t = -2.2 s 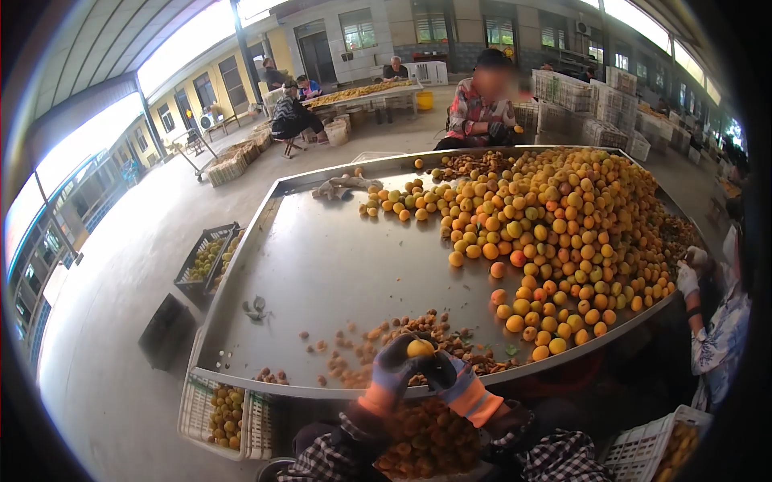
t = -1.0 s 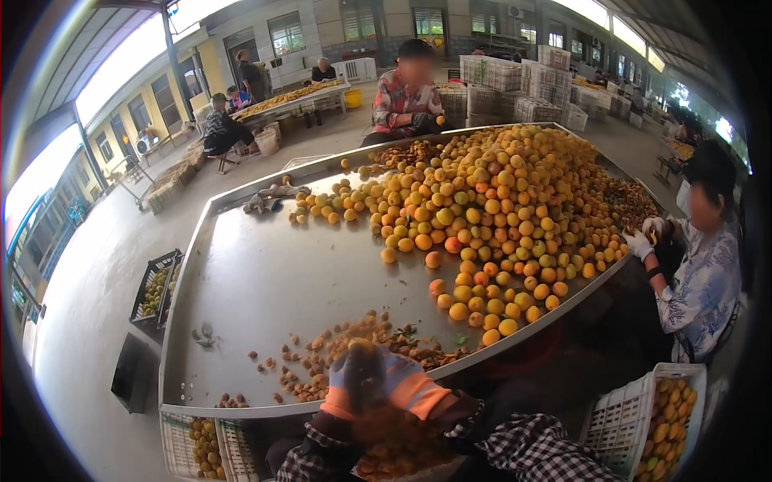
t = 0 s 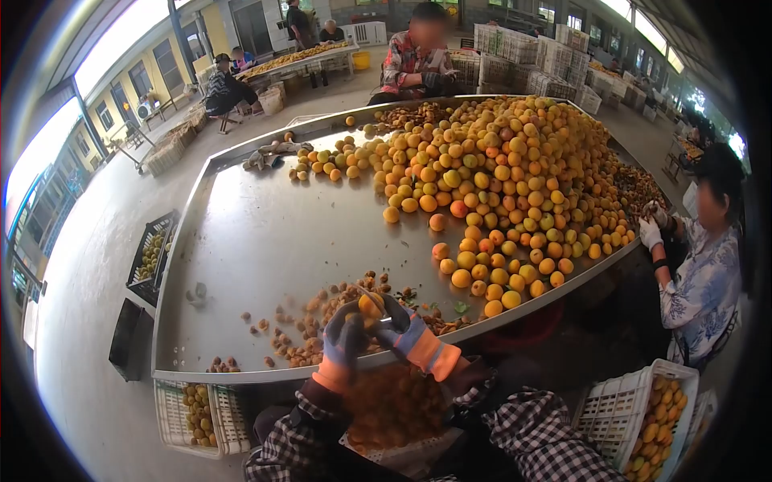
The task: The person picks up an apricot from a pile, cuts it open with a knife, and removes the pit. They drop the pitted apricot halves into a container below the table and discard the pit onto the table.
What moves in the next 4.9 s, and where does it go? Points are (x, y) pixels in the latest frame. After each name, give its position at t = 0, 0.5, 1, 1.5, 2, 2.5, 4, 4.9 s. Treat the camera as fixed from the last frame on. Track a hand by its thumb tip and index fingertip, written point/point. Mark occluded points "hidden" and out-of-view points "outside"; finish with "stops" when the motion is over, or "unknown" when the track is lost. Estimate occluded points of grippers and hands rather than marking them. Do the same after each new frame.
curved paring knife: (376, 304) (395, 321) (378, 314) (451, 259) (425, 267) (440, 264) (494, 261) (421, 277)
orange apricot: (370, 305) (353, 317) (359, 317) (391, 329) hidden hidden hidden hidden
small orange apricot: (478, 288) (478, 288) (478, 288) (478, 288) (478, 288) (478, 288) (478, 288) (382, 319)
left hand: (355, 315)/(364, 308) (360, 327)/(360, 304) (370, 317)/(365, 302) (400, 334)/(398, 315) (400, 339)/(398, 327) (388, 331)/(391, 317) (360, 317)/(356, 312) (385, 328)/(378, 310)
right hand: (370, 327)/(368, 301) (391, 340)/(375, 317) (374, 319)/(376, 305) (426, 263)/(417, 256) (401, 279)/(397, 266) (426, 260)/(420, 259) (487, 265)/(492, 258) (404, 301)/(404, 295)

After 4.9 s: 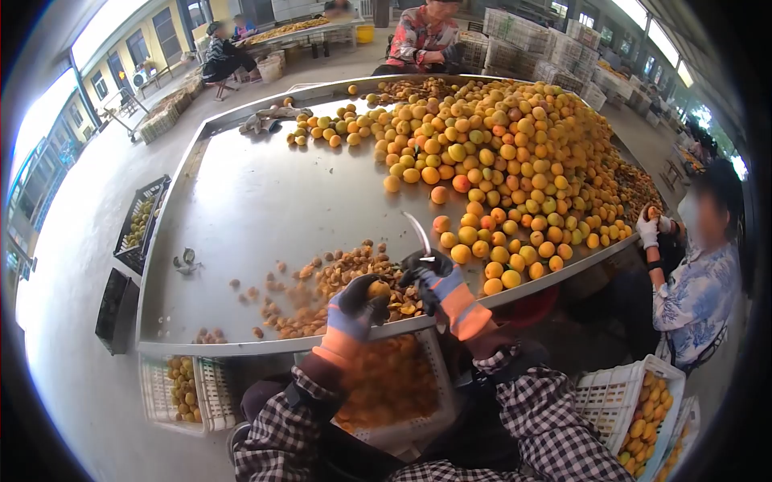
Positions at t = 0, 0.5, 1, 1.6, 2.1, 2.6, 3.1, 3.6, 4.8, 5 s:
curved paring knife: (426, 247) (422, 249) (478, 221) (441, 238) (407, 253) (378, 285) (376, 292) (375, 288) hidden hidden
small orange apricot: (379, 290) (193, 341) hidden hidden hidden hidden hidden hidden hidden hidden
yellow-orange apricot: (461, 254) hidden hidden (460, 252) (419, 262) (359, 276) (359, 284) (359, 280) (361, 274) (364, 274)
left hand: (385, 298)/(379, 280) (189, 353)/(188, 334) (155, 400)/(157, 390) (386, 304)/(392, 287) (400, 303)/(392, 268) (370, 288)/(361, 263) (372, 296)/(362, 272) (367, 289)/(364, 272) (359, 274)/(370, 272) (355, 267)/(376, 276)
right hand: (407, 270)/(406, 265) (412, 269)/(408, 265) (470, 241)/(475, 231) (462, 258)/(466, 237) (396, 282)/(401, 270) (387, 307)/(385, 293) (378, 312)/(374, 298) (374, 306)/(373, 295) (367, 305)/(370, 289) (370, 299)/(372, 291)

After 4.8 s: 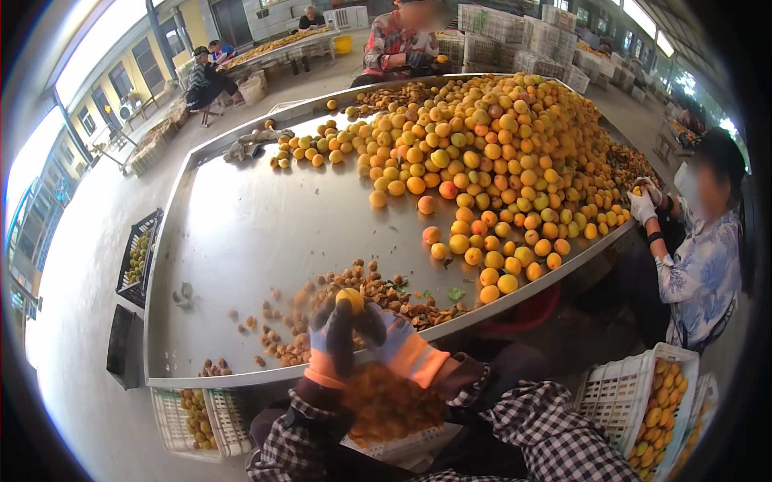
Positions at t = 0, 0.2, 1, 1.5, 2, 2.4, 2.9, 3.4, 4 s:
curved paring knife: hidden hidden hidden (367, 292) (433, 251) (444, 253) (414, 285) (420, 246) (436, 252)
yellow-orange apricot: (349, 300) (353, 299) (343, 299) (350, 299) (359, 318) (378, 324) hidden hidden hidden
left hand: (344, 303)/(357, 298) (340, 295)/(363, 301) (337, 298)/(346, 298) (331, 303)/(350, 298) (362, 328)/(368, 305) (388, 330)/(386, 312) (391, 327)/(384, 308) (383, 327)/(380, 314) (383, 327)/(381, 314)
right hand: (358, 331)/(360, 313) (361, 323)/(363, 315) (362, 322)/(359, 293) (359, 312)/(355, 277) (402, 276)/(396, 269) (406, 267)/(399, 259) (375, 296)/(375, 282) (385, 264)/(388, 256) (421, 248)/(407, 259)

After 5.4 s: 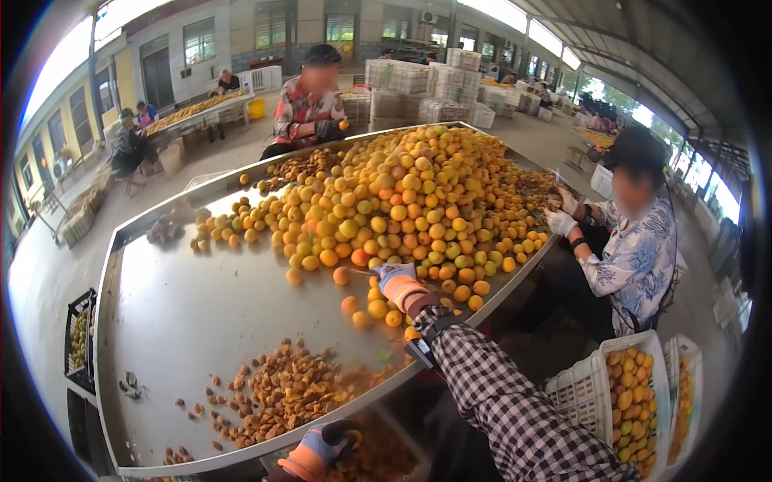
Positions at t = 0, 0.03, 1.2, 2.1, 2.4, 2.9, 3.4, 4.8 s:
curved paring knife: (367, 274) (366, 274) hidden (309, 390) (308, 391) (305, 397) (301, 392) hidden
reddish-orange apricot: hidden hidden (302, 388) (283, 387) (283, 390) (285, 397) (271, 389) (282, 386)
left hand: (355, 442)/(360, 428) (355, 443)/(361, 429) (290, 387)/(289, 374) (291, 397)/(283, 371) (291, 400)/(282, 374) (299, 410)/(284, 381) (270, 395)/(277, 378) (281, 392)/(301, 387)
right hand: (383, 274)/(374, 267) (383, 275)/(374, 269) (315, 393)/(302, 369) (322, 402)/(314, 383) (324, 404)/(314, 386) (317, 416)/(304, 399) (311, 411)/(303, 392) (299, 416)/(292, 385)

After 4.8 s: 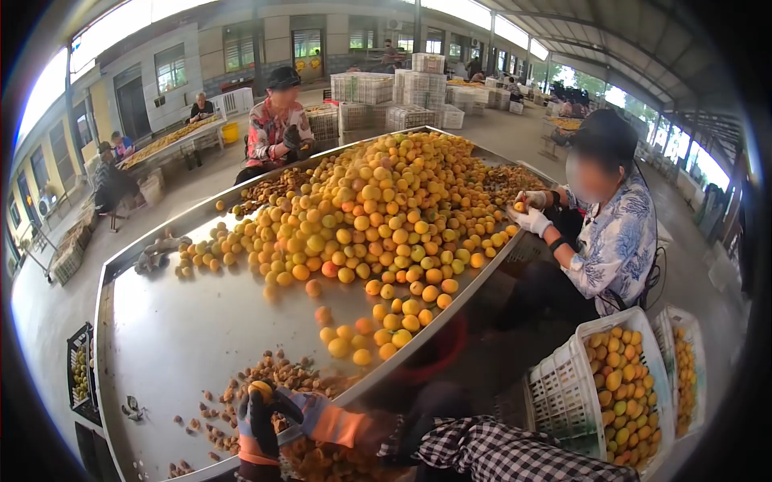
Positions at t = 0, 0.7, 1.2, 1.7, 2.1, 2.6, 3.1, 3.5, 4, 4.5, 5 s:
curved paring knife: hidden hidden hidden hidden hidden (270, 379) (271, 381) (281, 381) (267, 385) (261, 392) (263, 368)
left hand: (256, 394)/(275, 390) (250, 390)/(271, 393) (253, 393)/(262, 388) (258, 393)/(256, 381) (259, 394)/(255, 379) (257, 402)/(253, 379) (256, 403)/(248, 380) (269, 400)/(257, 379) (260, 395)/(256, 379) (257, 398)/(253, 385) (258, 396)/(250, 379)
right hand: (279, 419)/(270, 391) (285, 415)/(276, 397) (284, 410)/(274, 384) (272, 415)/(259, 388) (270, 411)/(260, 383) (275, 399)/(264, 375) (289, 405)/(268, 386) (279, 394)/(272, 380) (266, 394)/(266, 381) (262, 405)/(259, 390) (264, 386)/(267, 376)

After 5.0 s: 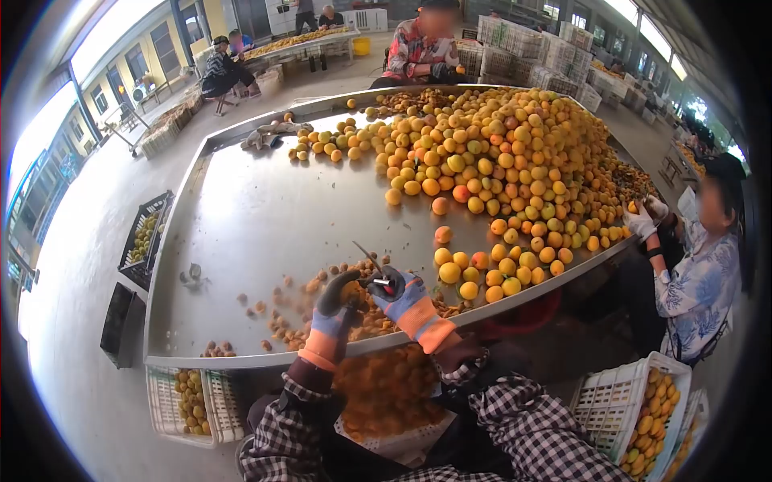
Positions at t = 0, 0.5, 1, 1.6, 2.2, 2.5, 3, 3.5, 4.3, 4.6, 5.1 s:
curved paring knife: (378, 268) (384, 274) (451, 238) (427, 249) (439, 242) (439, 250) (433, 260) (452, 227) (446, 258) (436, 279) (401, 293)
reddish-orange apricot: (353, 293) (356, 292) (378, 306) (378, 310) hidden hidden hidden (352, 305) hidden hidden hidden
yellow apricot: (449, 272) (449, 272) (449, 272) (449, 272) (449, 272) (449, 272) (449, 272) (446, 275) (441, 278) (432, 286) (392, 302)
left hand: (361, 295)/(358, 274) (356, 299)/(359, 275) (386, 311)/(385, 292) (392, 316)/(384, 297) (388, 317)/(393, 306) (387, 314)/(397, 296) (387, 305)/(381, 294) (349, 298)/(356, 292) (392, 320)/(397, 311) (391, 320)/(396, 309) (394, 310)/(390, 291)
right hand: (371, 287)/(378, 277) (376, 287)/(385, 273) (415, 241)/(410, 236) (393, 265)/(392, 251) (416, 244)/(407, 255) (422, 248)/(411, 261) (422, 247)/(408, 265) (434, 234)/(431, 235) (447, 277)/(450, 259) (432, 292)/(444, 278) (401, 314)/(400, 290)

